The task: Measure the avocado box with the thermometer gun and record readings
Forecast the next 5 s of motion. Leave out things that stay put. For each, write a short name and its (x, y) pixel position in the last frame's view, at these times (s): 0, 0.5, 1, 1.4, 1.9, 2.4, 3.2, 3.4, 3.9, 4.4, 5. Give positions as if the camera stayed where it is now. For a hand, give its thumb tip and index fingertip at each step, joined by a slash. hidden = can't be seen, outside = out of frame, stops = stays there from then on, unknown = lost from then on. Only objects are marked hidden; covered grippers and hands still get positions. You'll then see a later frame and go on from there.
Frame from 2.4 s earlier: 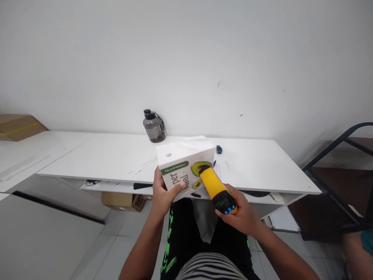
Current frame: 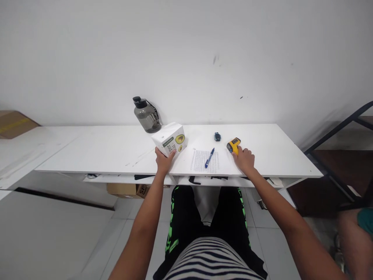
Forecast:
blue pen: (210, 158) (210, 158) (205, 151) (232, 165) (231, 162) (229, 161) stops
right hand: (234, 152)/(240, 147) (220, 154)/(214, 145) (215, 151)/(213, 151) (222, 158)/(223, 161) (218, 159)/(222, 166) stops

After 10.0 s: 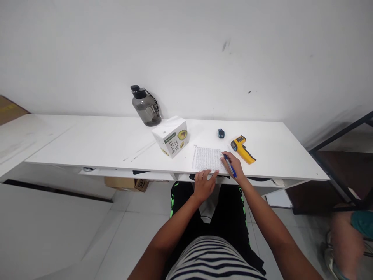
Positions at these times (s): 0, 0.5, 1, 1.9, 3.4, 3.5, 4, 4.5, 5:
white avocado box: (171, 137) (171, 137) (171, 137) (171, 137) (171, 137) (166, 140) (180, 164) (186, 169) (189, 172)
yellow thermometer gun: (242, 149) (242, 149) (242, 149) (242, 149) (239, 144) (238, 143) (225, 176) (224, 189) (226, 194)
blue pen: (230, 166) (215, 158) (216, 157) (220, 163) (225, 165) stops
left hand: (214, 180)/(218, 171) (213, 180)/(217, 171) (214, 182)/(217, 172) (215, 186)/(217, 173) (175, 149)/(160, 141) (170, 152)/(157, 145) (168, 171)/(157, 155) (177, 190)/(156, 166) (179, 196)/(157, 168)
right hand: (223, 158)/(222, 153) (225, 157)/(224, 151) (224, 157)/(224, 148) (225, 156)/(223, 153) (233, 148)/(243, 147) (235, 147)/(244, 147) (227, 191)/(221, 174) (228, 203)/(222, 188) (228, 209)/(222, 192)

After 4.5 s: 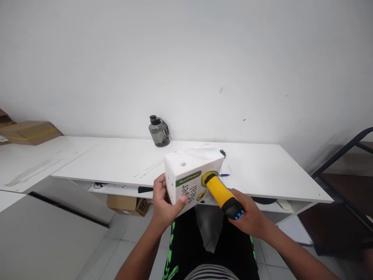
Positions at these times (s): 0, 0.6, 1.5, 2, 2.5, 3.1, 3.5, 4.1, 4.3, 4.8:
white avocado box: (192, 177) (194, 179) (178, 162) (177, 162) (177, 162) (177, 162) (177, 162) (178, 155) stops
yellow thermometer gun: (223, 196) (225, 200) (230, 179) (233, 179) (227, 179) (245, 168) stops
blue pen: (224, 175) (224, 175) (224, 175) (224, 175) (224, 175) (224, 175) (224, 175) (217, 171) (230, 170) (234, 167)
left hand: (185, 195)/(169, 175) (186, 200)/(170, 176) (184, 173)/(168, 169) (184, 175)/(168, 168) (185, 174)/(168, 168) (185, 174)/(168, 168) (185, 174)/(169, 168) (183, 168)/(166, 164) (221, 196)/(217, 182) (223, 198)/(222, 187)
right hand: (228, 212)/(222, 197) (228, 216)/(221, 199) (231, 194)/(225, 184) (232, 194)/(228, 184) (228, 192)/(231, 177) (245, 177)/(249, 169) (243, 175)/(246, 170) (222, 175)/(224, 172) (231, 167)/(229, 167) (227, 177)/(226, 182)

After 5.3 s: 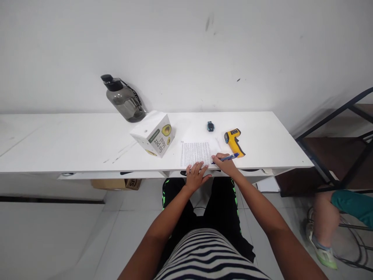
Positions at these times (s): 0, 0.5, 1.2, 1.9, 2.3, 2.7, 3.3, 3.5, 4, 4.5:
blue pen: (227, 158) (223, 161) (220, 161) (219, 161) (219, 161) (220, 161) (222, 161) (225, 160) (224, 164) (206, 154)
right hand: (213, 156)/(216, 164) (213, 156)/(216, 163) (213, 156)/(216, 163) (213, 156)/(217, 163) (214, 156)/(217, 163) (214, 156)/(217, 163) (214, 157)/(218, 164) (216, 153)/(218, 161) (215, 153)/(215, 148) (217, 153)/(216, 144)

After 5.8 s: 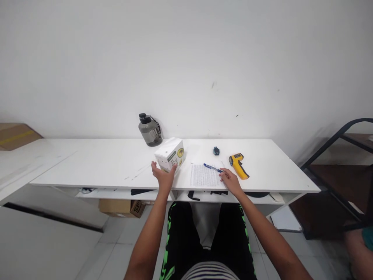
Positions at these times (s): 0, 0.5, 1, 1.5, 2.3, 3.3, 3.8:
white avocado box: (170, 156) (170, 155) (169, 155) (176, 156) (191, 175) (191, 176) (180, 165)
yellow thermometer gun: (238, 165) (236, 161) (243, 161) (225, 183) (218, 191) (217, 199) (223, 181)
left hand: (175, 165)/(152, 161) (177, 167)/(163, 165) (178, 167)/(164, 166) (177, 168)/(168, 164) (189, 192)/(178, 177) (188, 196)/(178, 183) (182, 179)/(171, 173)
right hand: (222, 174)/(219, 169) (232, 166)/(241, 158) (241, 166)/(239, 161) (221, 198)/(224, 192) (217, 212)/(216, 198) (221, 217)/(215, 201) (216, 195)/(219, 190)

